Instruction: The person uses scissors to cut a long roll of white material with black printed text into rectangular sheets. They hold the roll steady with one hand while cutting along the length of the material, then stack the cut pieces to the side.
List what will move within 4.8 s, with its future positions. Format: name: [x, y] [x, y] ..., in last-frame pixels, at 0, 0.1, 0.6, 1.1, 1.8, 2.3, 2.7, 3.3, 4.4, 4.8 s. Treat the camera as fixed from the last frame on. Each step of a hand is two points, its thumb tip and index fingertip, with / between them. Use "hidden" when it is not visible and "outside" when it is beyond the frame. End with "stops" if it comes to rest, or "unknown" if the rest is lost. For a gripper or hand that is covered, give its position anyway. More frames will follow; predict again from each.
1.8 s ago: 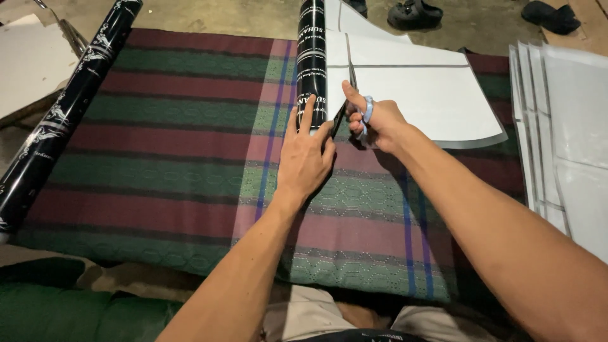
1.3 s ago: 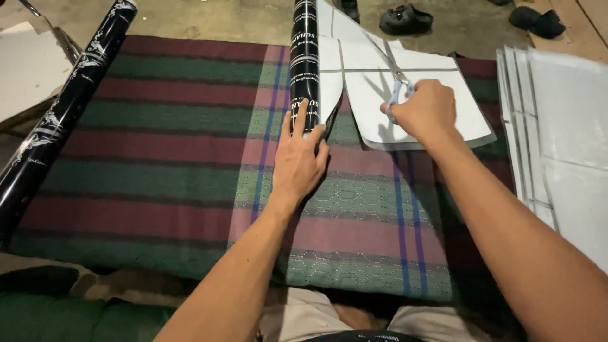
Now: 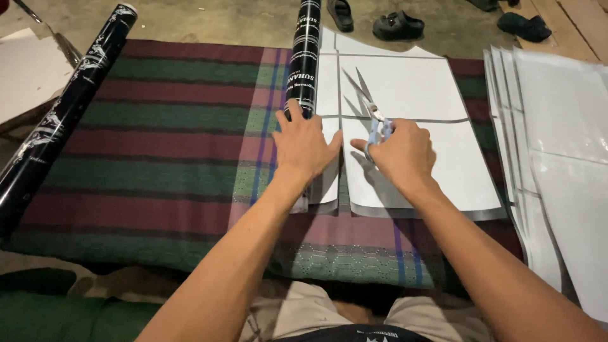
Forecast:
blue-handled scissors: [374, 114] [368, 126] [358, 160] [350, 151] [345, 146] [343, 134] [343, 131] [343, 122] [340, 109] [340, 98]
left hand: [339, 135]/[317, 134] [345, 134]/[317, 128] [317, 133]/[310, 125] [305, 142]/[314, 119] [307, 139]/[310, 122] stops
right hand: [353, 140]/[384, 144] [344, 145]/[359, 156] [340, 145]/[346, 180] [338, 133]/[338, 170] [324, 137]/[336, 168] [323, 118]/[333, 152] [326, 117]/[334, 147] [325, 107]/[333, 138] [318, 96]/[331, 124] [323, 81]/[333, 112]

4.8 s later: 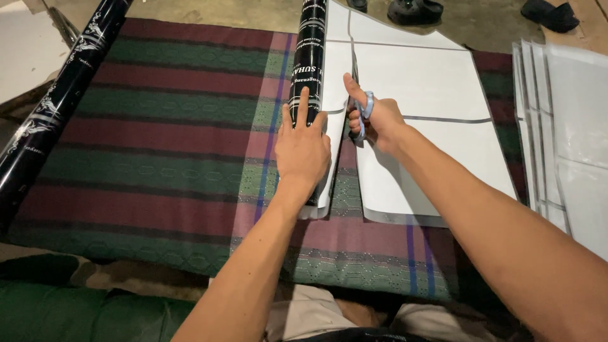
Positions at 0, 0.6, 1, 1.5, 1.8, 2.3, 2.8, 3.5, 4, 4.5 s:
blue-handled scissors: [358, 95] [357, 93] [356, 84] [356, 85] [358, 75] [356, 80] [396, 83] [405, 153] [414, 152] [403, 120]
black roll with white printed text: [307, 78] [307, 78] [307, 77] [308, 78] [307, 78] [307, 76] [308, 79] [294, 122] [292, 138] [291, 144]
white sheet with grey lines: [424, 117] [424, 117] [424, 117] [424, 117] [424, 117] [424, 117] [427, 119] [428, 156] [430, 168] [435, 169]
left hand: [321, 137]/[324, 119] [321, 136]/[324, 119] [321, 136]/[324, 119] [321, 136]/[324, 119] [320, 137]/[324, 119] [322, 136]/[324, 118] [322, 137]/[325, 119] [299, 187]/[301, 168] [318, 169]/[312, 147] [307, 141]/[306, 112]
right hand: [341, 76]/[349, 109] [342, 72]/[346, 106] [340, 66]/[347, 98] [338, 68]/[345, 100] [345, 54]/[352, 88] [338, 66]/[345, 94] [390, 110]/[399, 119] [381, 187]/[418, 184] [401, 183]/[432, 176] [378, 156]/[416, 142]

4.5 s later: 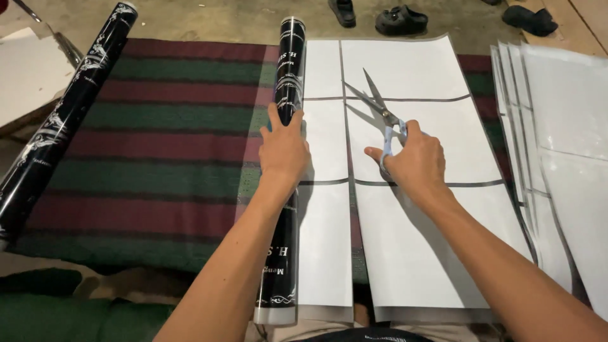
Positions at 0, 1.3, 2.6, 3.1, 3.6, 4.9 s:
blue-handled scissors: [389, 120] [354, 143] [347, 130] [347, 119] [347, 108] [346, 97]
left hand: [300, 144]/[299, 117] [333, 140]/[312, 135] [329, 139]/[311, 133] [329, 139]/[311, 135] [326, 141]/[310, 140] [326, 140]/[310, 134]
right hand: [368, 154]/[403, 140] [343, 122]/[342, 160] [330, 114]/[337, 144] [327, 107]/[337, 137] [330, 93]/[337, 127] [327, 84]/[337, 114]

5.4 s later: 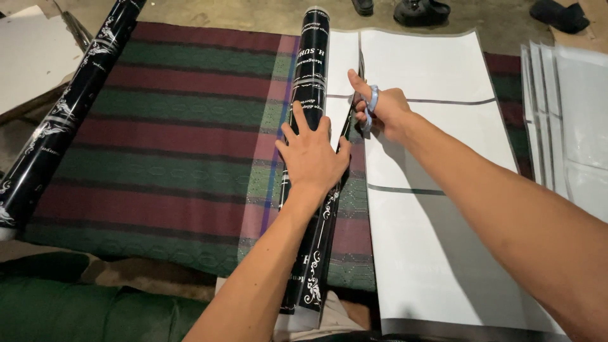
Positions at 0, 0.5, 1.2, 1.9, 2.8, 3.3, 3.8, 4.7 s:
blue-handled scissors: [364, 87] [365, 79] [363, 73] [365, 72] [368, 84] [367, 73] [367, 72] [370, 68]
left hand: [340, 141]/[325, 131] [342, 139]/[326, 129] [341, 139]/[327, 131] [335, 139]/[325, 146] [336, 149]/[323, 152] [337, 148]/[323, 149] [335, 150]/[322, 154] [336, 150]/[323, 155]
right hand: [346, 73]/[356, 103] [350, 59]/[362, 92] [350, 51]/[357, 85] [349, 54]/[356, 85] [353, 64]/[357, 96] [351, 51]/[365, 82] stops

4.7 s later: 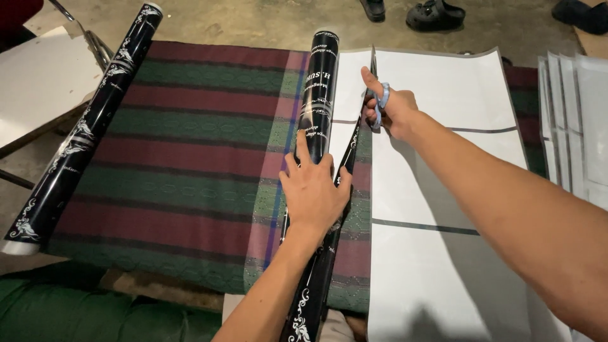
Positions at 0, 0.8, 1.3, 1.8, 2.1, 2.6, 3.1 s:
blue-handled scissors: [376, 87] [375, 88] [375, 85] [373, 85] [375, 89] [466, 107] [541, 147]
white sheet with grey lines: [448, 194] [448, 194] [448, 194] [448, 194] [448, 194] [448, 194] [464, 206]
left hand: [340, 172]/[328, 176] [360, 132]/[348, 104] [363, 118]/[347, 121] [364, 118]/[346, 120] [367, 125]/[344, 121] [353, 127]/[338, 113] [393, 177]/[388, 155]
right hand: [359, 69]/[370, 98] [358, 71]/[368, 98] [356, 64]/[374, 94] [353, 68]/[378, 94] [354, 73]/[366, 98] [454, 138]/[463, 133] [508, 183]/[553, 177]

